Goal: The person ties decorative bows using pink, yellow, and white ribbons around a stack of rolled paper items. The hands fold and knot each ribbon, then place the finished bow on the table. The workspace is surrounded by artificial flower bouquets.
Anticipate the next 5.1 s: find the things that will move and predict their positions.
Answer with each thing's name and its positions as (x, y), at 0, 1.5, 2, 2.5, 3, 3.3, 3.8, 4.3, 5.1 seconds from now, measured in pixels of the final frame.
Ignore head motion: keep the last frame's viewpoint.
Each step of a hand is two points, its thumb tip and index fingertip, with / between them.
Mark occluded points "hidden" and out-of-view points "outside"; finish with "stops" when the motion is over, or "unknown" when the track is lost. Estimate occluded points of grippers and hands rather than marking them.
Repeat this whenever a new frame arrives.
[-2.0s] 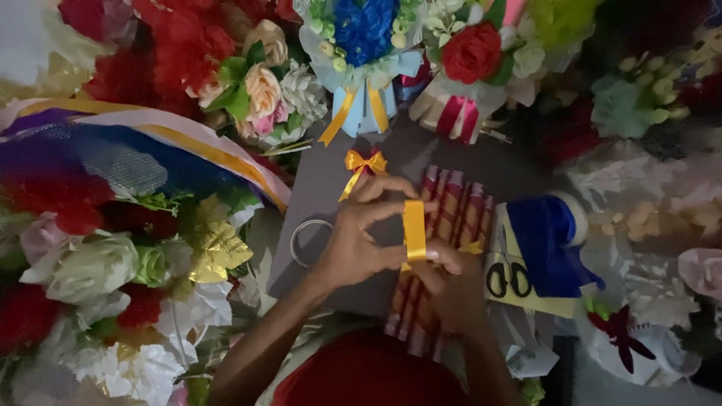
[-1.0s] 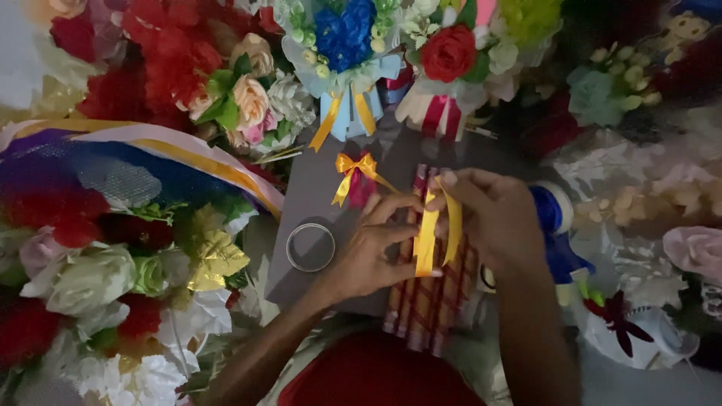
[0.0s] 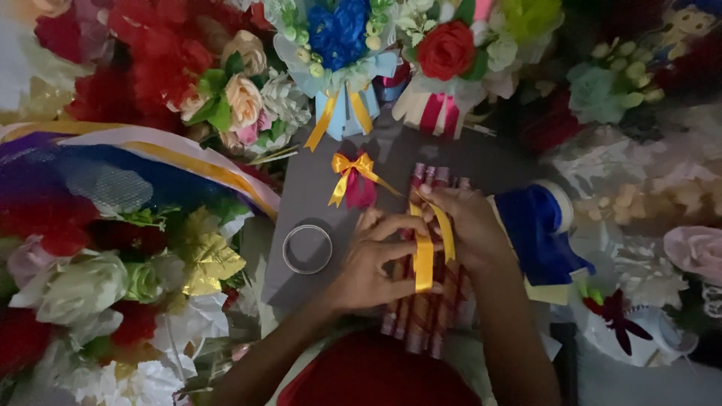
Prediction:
yellow satin ribbon: (424, 253) (416, 224) (415, 226) (412, 234) (417, 237) (416, 238) (416, 244) stops
left hand: (429, 278)/(425, 262) (412, 242)/(410, 231) (412, 261)/(408, 234) (429, 255)/(420, 225) (436, 255)/(427, 223) (433, 257)/(425, 225) (436, 269)/(428, 231) (418, 254)/(417, 217) (422, 274)/(403, 260)
right hand: (418, 178)/(421, 204) (395, 265)/(401, 253) (380, 255)/(400, 239) (447, 234)/(447, 220) (405, 258)/(407, 237) (403, 259)/(409, 233) (401, 269)/(412, 230) (442, 264)/(442, 259) (416, 247)/(415, 230)

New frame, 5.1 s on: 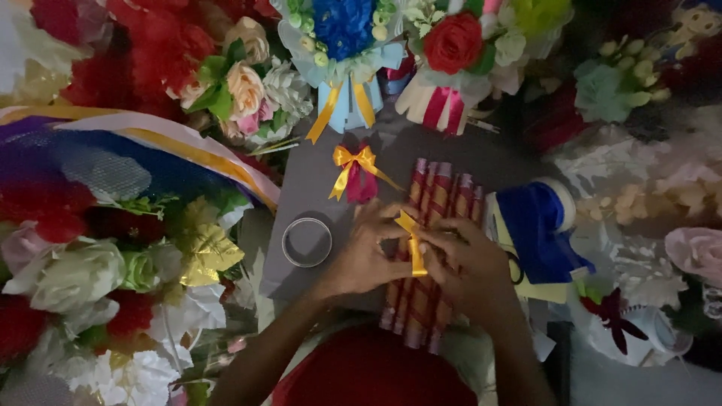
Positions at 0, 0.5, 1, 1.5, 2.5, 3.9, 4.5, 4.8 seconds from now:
yellow satin ribbon: (414, 241) (408, 247) (406, 240) (399, 226) (388, 225) (381, 237) stops
left hand: (424, 271)/(405, 256) (420, 275)/(411, 249) (420, 261)/(411, 239) (409, 244)/(399, 225) (393, 240)/(382, 224) (391, 252)/(384, 229) stops
right hand: (419, 242)/(418, 226) (419, 263)/(413, 247) (402, 251)/(417, 249) (397, 233)/(404, 226) (438, 214)/(424, 209) (414, 229)/(418, 228) (409, 224)/(416, 209) (393, 234)/(395, 218)

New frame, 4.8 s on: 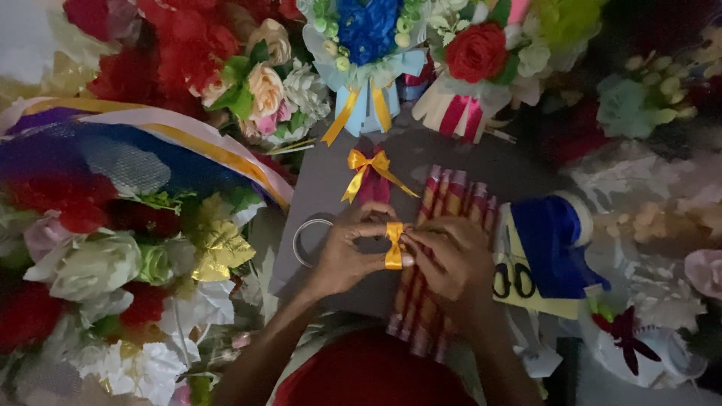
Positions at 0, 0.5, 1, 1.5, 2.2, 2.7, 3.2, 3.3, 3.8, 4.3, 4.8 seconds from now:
yellow satin ribbon: (395, 245) (391, 248) (400, 264) (403, 261) (413, 258) (410, 259) (393, 236) (393, 237) (379, 230) (391, 233) (395, 254)
left hand: (406, 256)/(403, 237) (404, 264)/(401, 242) (409, 278)/(411, 255) (412, 277)/(408, 259) (418, 268)/(412, 251) (413, 266)/(409, 250) (396, 250)/(390, 234) (394, 249)/(389, 233) (390, 238)/(381, 221) (398, 245)/(391, 228) (406, 267)/(399, 236)
right hand: (407, 242)/(410, 226) (406, 243)/(412, 239) (422, 253)/(421, 249) (411, 245)/(414, 256) (423, 239)/(429, 253) (433, 239)/(434, 252) (428, 238)/(441, 246) (428, 240)/(441, 240) (430, 250)/(417, 239) (429, 242)/(415, 231) (407, 253)/(406, 246)

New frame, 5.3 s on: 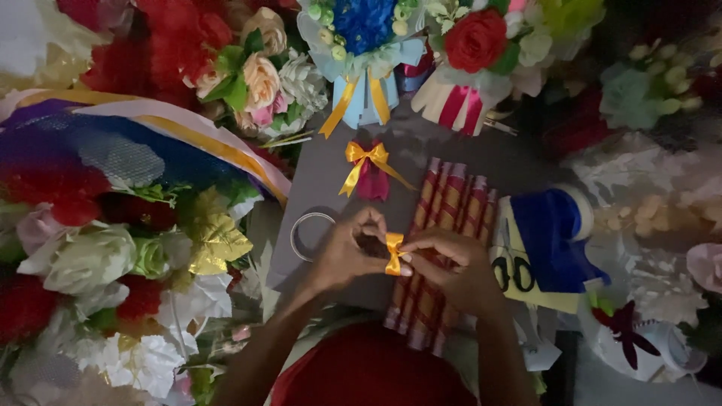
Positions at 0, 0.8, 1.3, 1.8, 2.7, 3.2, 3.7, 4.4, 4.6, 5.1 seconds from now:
yellow satin ribbon: (395, 254) (388, 249) (387, 251) (392, 241) (396, 247) (401, 248) (399, 248) (404, 247) (402, 246) (405, 241)
left hand: (399, 266)/(384, 230) (386, 260)/(383, 249) (389, 270)/(378, 257) (396, 235)/(392, 225) (401, 235)/(398, 231) (405, 238)/(398, 235) (398, 228)/(400, 238) (402, 229)/(405, 239) (394, 223)/(398, 235) (402, 232)/(398, 229)
right hand: (406, 255)/(402, 251) (401, 252)/(391, 246) (391, 251)/(392, 243) (407, 238)/(394, 229) (396, 238)/(404, 237) (404, 233)/(405, 237) (401, 234)/(405, 237) (408, 234)/(409, 238) (408, 232)/(410, 237) (418, 225)/(419, 231)

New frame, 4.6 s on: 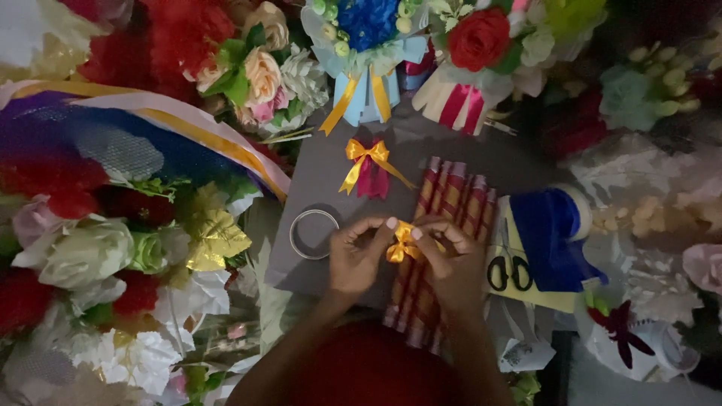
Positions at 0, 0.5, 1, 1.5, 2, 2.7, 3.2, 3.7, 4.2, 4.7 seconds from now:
yellow satin ribbon: (403, 242) (406, 238) (408, 222) (395, 219) (397, 221) (407, 227) (407, 231) (378, 230) (372, 194) (368, 169)
left hand: (395, 220)/(398, 232) (402, 229)/(398, 226) (405, 246)/(399, 244) (393, 242)/(400, 249) (397, 241)/(399, 245) (390, 242)/(392, 239) (392, 244)/(390, 236) (362, 240)/(363, 231) (365, 222)/(344, 177) (353, 197)/(354, 188)
right hand: (409, 228)/(411, 234) (418, 222)/(419, 228) (424, 224)/(442, 209) (398, 254)/(406, 246) (398, 248)/(408, 246) (404, 251)/(416, 252) (388, 260)/(402, 259) (429, 247)/(428, 218) (372, 194)/(379, 175) (373, 165)/(379, 154)

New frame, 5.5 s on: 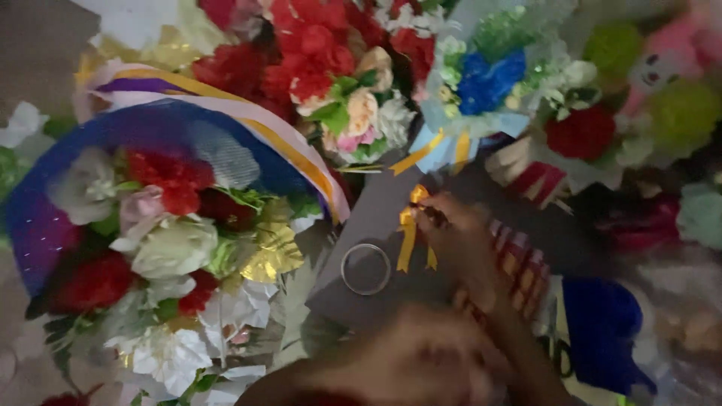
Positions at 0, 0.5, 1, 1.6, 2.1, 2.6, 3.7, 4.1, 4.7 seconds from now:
pale pink ribbon: (254, 113) (254, 113) (259, 112) (330, 165) (443, 291) (441, 317) (448, 355) (445, 355) (418, 333)
right hand: (419, 213)/(419, 211) (289, 143)/(293, 129) (298, 136)/(295, 137) (373, 218)/(376, 218) unknown

